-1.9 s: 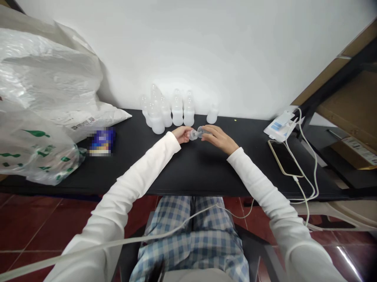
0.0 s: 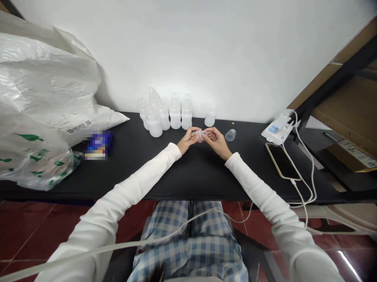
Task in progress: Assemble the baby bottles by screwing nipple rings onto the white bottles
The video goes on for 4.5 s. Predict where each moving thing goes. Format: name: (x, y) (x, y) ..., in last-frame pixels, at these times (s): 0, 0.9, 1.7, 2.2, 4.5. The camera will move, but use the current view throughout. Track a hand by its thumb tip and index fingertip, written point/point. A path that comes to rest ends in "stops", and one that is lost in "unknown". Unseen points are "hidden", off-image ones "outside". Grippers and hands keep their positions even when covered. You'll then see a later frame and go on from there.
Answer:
clear silicone nipple: (202, 135) (208, 133) (211, 138) stops
clear bottle cap: (187, 103) (187, 103) (187, 103) (188, 102) (221, 129)
white screw ring: (187, 111) (187, 111) (187, 111) (187, 109) (216, 126)
left hand: (202, 136)/(199, 131) (192, 124)/(192, 136) (193, 136)/(188, 134) (193, 134)/(186, 125) unknown
right hand: (203, 136)/(204, 132) (210, 134)/(211, 138) (207, 127)/(205, 118) (187, 109)/(190, 104) (218, 130)/(216, 126)

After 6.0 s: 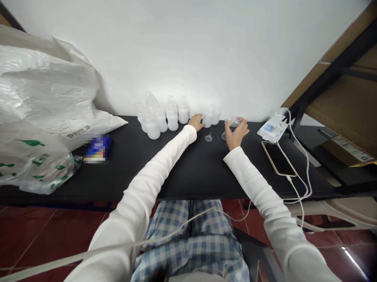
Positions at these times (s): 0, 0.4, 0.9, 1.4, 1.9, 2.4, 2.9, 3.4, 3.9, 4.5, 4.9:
clear bottle cap: (236, 125) (223, 131) (213, 135) (207, 137) (197, 138) (198, 136) (232, 126) (230, 128) (227, 130) stops
white screw ring: (230, 123) (216, 129) (206, 135) (199, 135) (191, 138) (186, 139) (188, 134) (190, 130) (195, 136) (182, 131) (178, 134)
clear silicone nipple: (234, 125) (221, 130) (213, 133) (205, 136) (197, 136) (190, 136) (193, 132) (195, 129) (199, 136) (205, 134) (218, 133)
left hand: (203, 125)/(203, 117) (204, 132)/(205, 131) (206, 133)/(203, 139) (201, 127)/(195, 137) (198, 129)/(192, 136) (194, 132)/(186, 137) (190, 124)/(187, 134) (191, 129)/(189, 132) (196, 135)/(196, 130) (182, 122)/(184, 131) (182, 134)/(174, 129)
right hand: (227, 122)/(235, 118) (214, 127)/(220, 127) (211, 127)/(211, 135) (199, 139)/(202, 134) (199, 145)/(196, 149) (201, 146)/(200, 151) (227, 124)/(231, 120) (216, 129)/(217, 122) (199, 140)/(198, 135) (206, 137)/(203, 134) (219, 132)/(219, 130)

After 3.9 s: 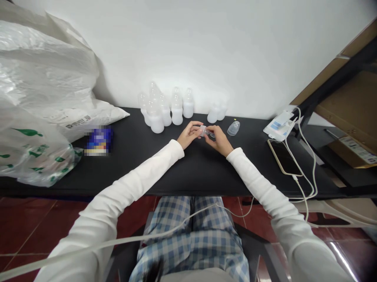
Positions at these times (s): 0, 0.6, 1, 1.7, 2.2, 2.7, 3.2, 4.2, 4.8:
white screw ring: (201, 131) (188, 126) (183, 128) stops
clear silicone nipple: (205, 132) (212, 130) (224, 129) (221, 133) stops
white baby bottle: (157, 123) (157, 123) (157, 123) (157, 123) (160, 119) (192, 132) (193, 138) (184, 138) (187, 140)
clear bottle cap: (153, 105) (153, 105) (153, 105) (153, 105) (159, 100) (211, 133) (212, 137) (205, 136) (207, 140)
white screw ring: (155, 114) (155, 114) (155, 114) (155, 114) (160, 109) (206, 133) (207, 137) (198, 136) (201, 140)
left hand: (203, 130)/(201, 125) (187, 116)/(189, 126) (186, 128)/(178, 123) (167, 119)/(147, 108) (169, 123)/(155, 116) (191, 135)/(196, 129) (197, 145)/(198, 131) (185, 129)/(187, 133) (188, 132)/(191, 134)
right hand: (205, 136)/(204, 130) (212, 132)/(208, 129) (224, 129)/(224, 126) (226, 124)/(225, 120) (223, 125)/(220, 121) (211, 130)/(207, 131) (213, 127)/(213, 139) (203, 140)/(198, 137) (201, 143)/(199, 135)

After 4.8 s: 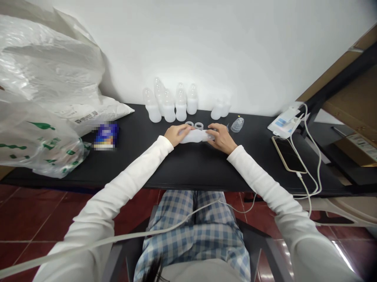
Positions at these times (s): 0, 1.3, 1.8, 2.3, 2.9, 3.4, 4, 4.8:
white baby bottle: (191, 136) (187, 136) (185, 131) (186, 130) (196, 132) (194, 135) stops
clear bottle cap: (211, 136) (211, 136) (224, 121) (238, 121) stops
white screw ring: (204, 136) (202, 136) (199, 127) (199, 125) (208, 132) (205, 136) stops
clear silicone nipple: hidden (208, 136) (205, 126) (205, 122) (213, 132) hidden hidden hidden
left hand: (192, 128)/(194, 130) (184, 121)/(190, 133) (180, 117)/(187, 128) (181, 117)/(186, 127) (192, 131)/(196, 125) (189, 130)/(194, 129) (186, 125)/(189, 132) (183, 125)/(187, 128)
right hand: (205, 139)/(203, 132) (205, 143)/(205, 131) (222, 125)/(221, 119) (234, 120)/(239, 114) (206, 140)/(205, 126) (203, 143)/(202, 132) (207, 138)/(201, 132) (203, 142)/(203, 133)

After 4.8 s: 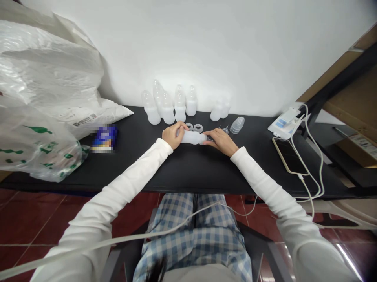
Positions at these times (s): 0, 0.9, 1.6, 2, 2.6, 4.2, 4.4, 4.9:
white baby bottle: (191, 137) (184, 118) (217, 113) (223, 115) stops
white screw ring: (203, 139) (229, 119) (243, 116) (241, 118) (210, 132) (195, 139) stops
clear silicone nipple: hidden (234, 123) (246, 120) (245, 121) (214, 131) (211, 137) stops
left hand: (182, 127)/(186, 130) (180, 116)/(181, 120) (219, 123)/(215, 116) (223, 121)/(220, 118) (213, 133)/(213, 123) (196, 141)/(192, 135) (194, 138)/(190, 135) (164, 121)/(144, 108)
right hand: (203, 144)/(202, 135) (225, 122)/(230, 113) (242, 116)/(245, 112) (241, 115)/(243, 114) (212, 132)/(211, 125) (212, 138)/(210, 135) (211, 138)/(208, 133) (212, 135)/(208, 134)

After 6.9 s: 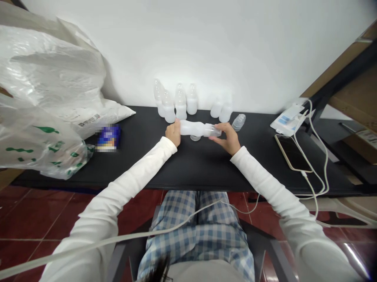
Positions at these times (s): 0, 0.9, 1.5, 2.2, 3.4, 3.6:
white baby bottle: (191, 128) (189, 124) (208, 108) (216, 111) (220, 111) (220, 111)
capped nipple ring assembly: (212, 131) (216, 125) (245, 116) (248, 116) (220, 129) (217, 130)
left hand: (180, 119)/(183, 126) (172, 114)/(177, 126) (206, 120)/(202, 108) (216, 123)/(211, 111) (216, 125)/(210, 132) (212, 121)/(206, 131)
right hand: (212, 133)/(214, 130) (214, 130)/(212, 125) (241, 118)/(248, 109) (245, 117)/(252, 110) (218, 126)/(220, 130) (212, 128)/(217, 132)

